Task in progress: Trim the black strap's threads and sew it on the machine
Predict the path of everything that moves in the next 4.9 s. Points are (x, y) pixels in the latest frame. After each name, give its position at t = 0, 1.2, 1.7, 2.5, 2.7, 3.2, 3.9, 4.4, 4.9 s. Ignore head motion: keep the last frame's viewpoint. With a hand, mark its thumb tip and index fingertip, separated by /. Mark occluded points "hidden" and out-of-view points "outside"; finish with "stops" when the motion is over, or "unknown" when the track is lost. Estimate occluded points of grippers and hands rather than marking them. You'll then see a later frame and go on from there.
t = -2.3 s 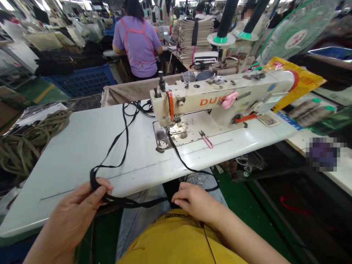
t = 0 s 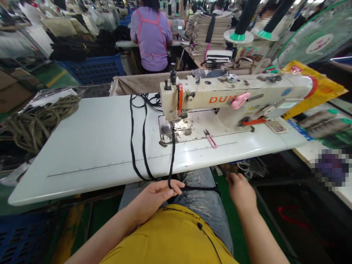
long black strap: (171, 172) (181, 182) (177, 166) (178, 157) (178, 158) (178, 157) (179, 154) stops
pink thread snips: (210, 139) (210, 139) (211, 137) (217, 134) stops
left hand: (176, 190)/(180, 195) (187, 206)/(190, 209) (182, 176)/(186, 186) (175, 168)/(175, 148) (167, 170)/(165, 147) (156, 177)/(160, 160) (143, 173)/(147, 161) (105, 155)/(102, 147) (109, 155)/(108, 151)
right hand: (229, 179)/(224, 179) (239, 177)/(238, 178) (212, 138)/(211, 134) (174, 146)/(170, 141) (174, 147)/(170, 144) (174, 147)/(170, 142) (173, 147)/(168, 140) stops

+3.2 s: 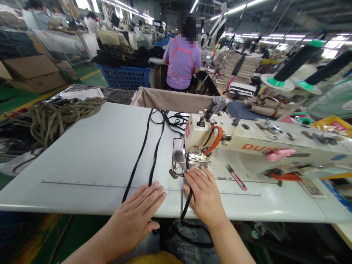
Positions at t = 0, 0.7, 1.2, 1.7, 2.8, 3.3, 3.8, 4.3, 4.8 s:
long black strap: (189, 199) (191, 196) (190, 195) (189, 195) (192, 195) (191, 192) (191, 193) (191, 193) (191, 196)
left hand: (156, 217)/(167, 197) (144, 211)/(152, 197) (108, 176)/(109, 164) (113, 176)/(114, 170) (116, 177)/(118, 170) stops

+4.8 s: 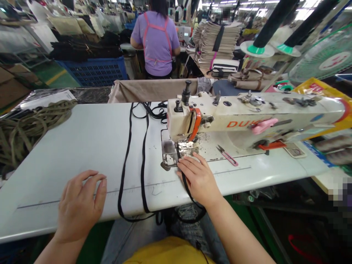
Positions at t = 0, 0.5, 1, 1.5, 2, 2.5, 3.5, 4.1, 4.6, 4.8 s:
long black strap: (185, 183) (185, 182) (187, 180) (196, 194) (186, 190) (195, 201) (201, 202) (201, 201) (199, 200) (198, 200)
left hand: (103, 182)/(104, 175) (105, 181)/(104, 176) (177, 188)/(176, 176) (165, 180)/(166, 182) (143, 175)/(143, 171) (203, 199)/(199, 199) (188, 176)/(182, 175) (180, 170)/(174, 172) (171, 164)/(163, 167) (169, 163)/(162, 166)
right hand: (180, 171)/(175, 166) (179, 171)/(175, 165) (181, 170)/(176, 165) (189, 182)/(183, 177) (193, 231)/(185, 220) (212, 229)/(200, 213) (239, 260)/(228, 263) (245, 257)/(231, 254) (249, 252)/(236, 247) (251, 258)/(239, 250)

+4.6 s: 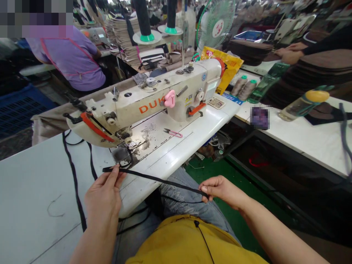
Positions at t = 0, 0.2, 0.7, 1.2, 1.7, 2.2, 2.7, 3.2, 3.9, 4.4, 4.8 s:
long black strap: (157, 179) (156, 179) (154, 178) (146, 179) (146, 182) (145, 178) (143, 181) stops
pink thread snips: (173, 133) (173, 133) (173, 133) (173, 133) (173, 133) (171, 126) (173, 123) stops
left hand: (119, 167)/(115, 174) (117, 167)/(114, 174) (115, 169)/(111, 174) (113, 170)/(110, 176) (156, 188)/(161, 190) (159, 197)/(164, 194) (154, 205)/(164, 200) (155, 213)/(167, 205) (152, 203)/(163, 201) stops
right hand: (200, 189)/(198, 192) (202, 192)/(199, 192) (205, 183)/(203, 184) (219, 173)/(211, 172) (155, 161)/(146, 159) (175, 133)/(169, 130) (135, 165)/(124, 162) (133, 170)/(125, 164) stops

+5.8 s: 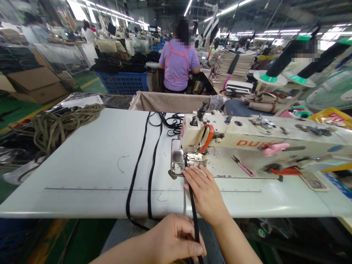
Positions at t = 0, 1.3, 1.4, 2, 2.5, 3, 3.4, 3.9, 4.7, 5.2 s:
long black strap: (193, 204) (192, 207) (192, 208) (194, 217) (194, 225) (196, 233) (196, 233) (195, 231) (198, 228) (199, 228)
left hand: (208, 253)/(207, 255) (205, 251)/(201, 251) (205, 251)/(201, 252) outside/(201, 256) outside/(200, 227) outside/(201, 224) outside/(203, 226) outside/(203, 227) (212, 252)/(204, 251) outside
right hand: (186, 184)/(181, 172) (186, 185)/(182, 177) (187, 187)/(182, 180) (203, 205)/(195, 195) (205, 241)/(199, 238) (202, 254)/(202, 257) (204, 252)/(200, 243) (210, 239)/(211, 256) (206, 251)/(207, 262) (194, 197)/(187, 181)

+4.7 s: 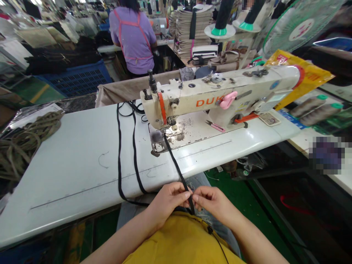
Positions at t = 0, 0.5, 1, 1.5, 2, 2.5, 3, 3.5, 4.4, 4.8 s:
long black strap: (184, 183) (183, 182) (180, 178) (178, 170) (175, 164) (175, 166) (176, 167) (176, 166) (175, 167) (177, 169)
left hand: (194, 193)/(192, 196) (195, 201)/(194, 203) (191, 197)/(193, 200) (186, 182)/(188, 186) (179, 164)/(180, 171) (181, 170)/(182, 176) (182, 177)/(186, 185) (184, 182)/(187, 188) (184, 183)/(186, 189) (188, 194)/(192, 196)
right hand: (192, 195)/(195, 202) (177, 163)/(167, 153) (169, 158)/(163, 150) stops

